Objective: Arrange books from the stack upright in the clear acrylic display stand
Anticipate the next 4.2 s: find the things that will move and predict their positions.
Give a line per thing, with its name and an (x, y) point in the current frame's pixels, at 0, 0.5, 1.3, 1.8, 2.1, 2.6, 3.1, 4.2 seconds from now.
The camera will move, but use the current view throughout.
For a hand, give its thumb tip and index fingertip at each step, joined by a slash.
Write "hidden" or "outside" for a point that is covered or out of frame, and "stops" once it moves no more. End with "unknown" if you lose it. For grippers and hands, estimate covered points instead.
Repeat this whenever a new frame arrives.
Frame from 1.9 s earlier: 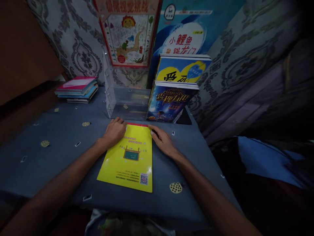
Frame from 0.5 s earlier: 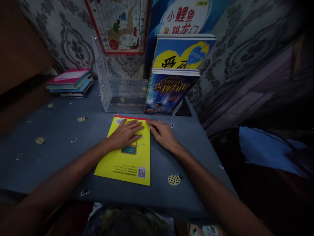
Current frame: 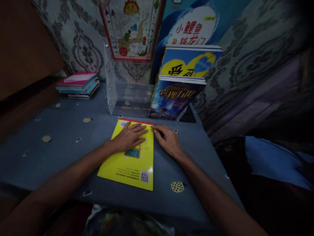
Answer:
yellow math workbook: (130, 152) (130, 152) (130, 152) (130, 152) (130, 152) (130, 148) (131, 145) (132, 143)
left hand: (145, 140)/(149, 132) (145, 140)/(149, 132) (147, 146)/(154, 141) (152, 193)/(154, 163) (144, 190)/(155, 164) (143, 182)/(154, 160) (143, 177)/(152, 160) (146, 175)/(149, 168)
right hand: (155, 131)/(148, 127) (151, 134)/(147, 127) (151, 134)/(147, 128) (151, 134)/(147, 128) (151, 134)/(147, 128) (151, 133)/(147, 127) (152, 134)/(146, 128) (160, 175)/(148, 166)

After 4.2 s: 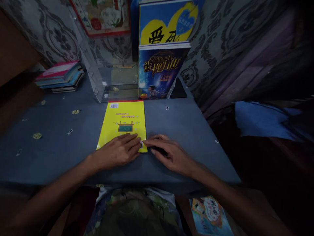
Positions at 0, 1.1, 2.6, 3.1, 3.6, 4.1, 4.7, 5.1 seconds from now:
left hand: (140, 151)/(142, 145) (137, 153)/(141, 147) (100, 156)/(106, 151) (97, 152)/(106, 147) (99, 138)/(115, 136) (100, 132)/(118, 132) (105, 127)/(116, 119) (108, 126)/(114, 115)
right hand: (152, 149)/(140, 142) (149, 153)/(136, 149) (124, 167)/(115, 160) (138, 161)/(125, 155) (139, 147)/(134, 136) (138, 110)/(137, 104) (139, 111)/(136, 104) (141, 114)/(137, 108)

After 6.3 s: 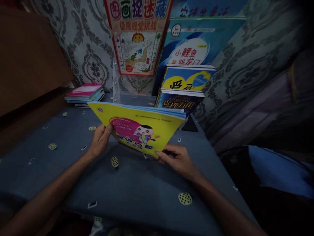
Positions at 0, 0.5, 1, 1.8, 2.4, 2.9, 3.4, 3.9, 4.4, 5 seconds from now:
yellow math workbook: (137, 131) (134, 147) (135, 156) (135, 156) (133, 155) (130, 157) (119, 160) stops
left hand: (112, 123)/(113, 133) (125, 133)/(121, 130) (122, 139)/(122, 133) (123, 135)/(127, 132) (123, 135)/(127, 131) (123, 135)/(127, 130) (150, 161)/(146, 154) (148, 156)/(144, 155) stops
right hand: (155, 152)/(155, 157) (150, 156)/(152, 158) (151, 167)/(155, 168) (144, 143)/(143, 146) (140, 138)/(139, 130) (154, 136)/(150, 128) (160, 142)/(152, 137) (162, 141)/(154, 135) (163, 141)/(154, 135) (158, 146)/(150, 143)

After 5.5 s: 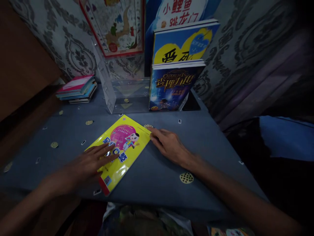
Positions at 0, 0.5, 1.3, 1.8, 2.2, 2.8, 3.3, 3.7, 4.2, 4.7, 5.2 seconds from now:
yellow math workbook: (117, 150) (117, 149) (126, 140) (129, 138) (130, 138) (130, 138) (129, 138) (126, 140) stops
left hand: (101, 166)/(118, 156) (121, 176)/(131, 153) (143, 151)/(139, 136) (150, 171)/(149, 149) (147, 171)/(149, 157) (145, 166)/(149, 165) (146, 168)/(150, 165) (144, 174)/(150, 168) (145, 179)/(154, 174) (145, 181)/(154, 174) (119, 135)/(121, 127)
right hand: (151, 137)/(143, 129) (147, 128)/(141, 125) (149, 130)/(141, 126) (149, 130)/(142, 128) (149, 131)/(143, 130) (148, 148)/(146, 155) (152, 159)/(149, 165) (157, 174)/(147, 168) (141, 124)/(141, 116) (140, 139)/(142, 125) (147, 175)/(146, 146)

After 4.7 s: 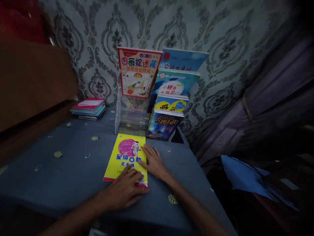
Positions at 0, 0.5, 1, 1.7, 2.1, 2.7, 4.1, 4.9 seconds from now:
yellow math workbook: (128, 158) (129, 158) (128, 159) (129, 156) (123, 153) (133, 148) (134, 145) (131, 132)
left hand: (141, 197)/(149, 191) (123, 153)/(125, 146) (120, 143)/(119, 139) (119, 138)/(121, 138) (112, 132)/(113, 134) unknown
right hand: (139, 160)/(141, 147) (143, 191)/(143, 166) (137, 157)/(139, 147) (140, 144)/(143, 138) (138, 142)/(137, 143) (145, 150)/(142, 142) (143, 151)/(142, 143) (144, 141)/(142, 142)

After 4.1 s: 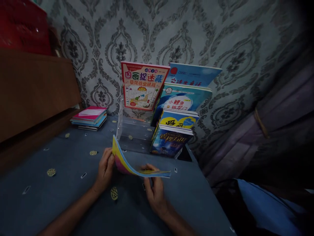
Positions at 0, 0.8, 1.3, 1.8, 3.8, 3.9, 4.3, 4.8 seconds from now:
yellow math workbook: (135, 168) (133, 152) (132, 140) (138, 72) (139, 69) (138, 69) (143, 72) (141, 82)
left hand: (114, 154)/(120, 151) (112, 150)/(113, 149) (112, 137)/(113, 138) (114, 73)/(115, 77) (120, 71)/(121, 74) (120, 72)/(121, 74) (124, 74)/(124, 76) (125, 81)/(123, 84)
right hand: (145, 176)/(144, 165) (147, 164)/(145, 164) (149, 151)/(149, 154) (156, 87)/(155, 86) (157, 64)/(159, 65) unknown

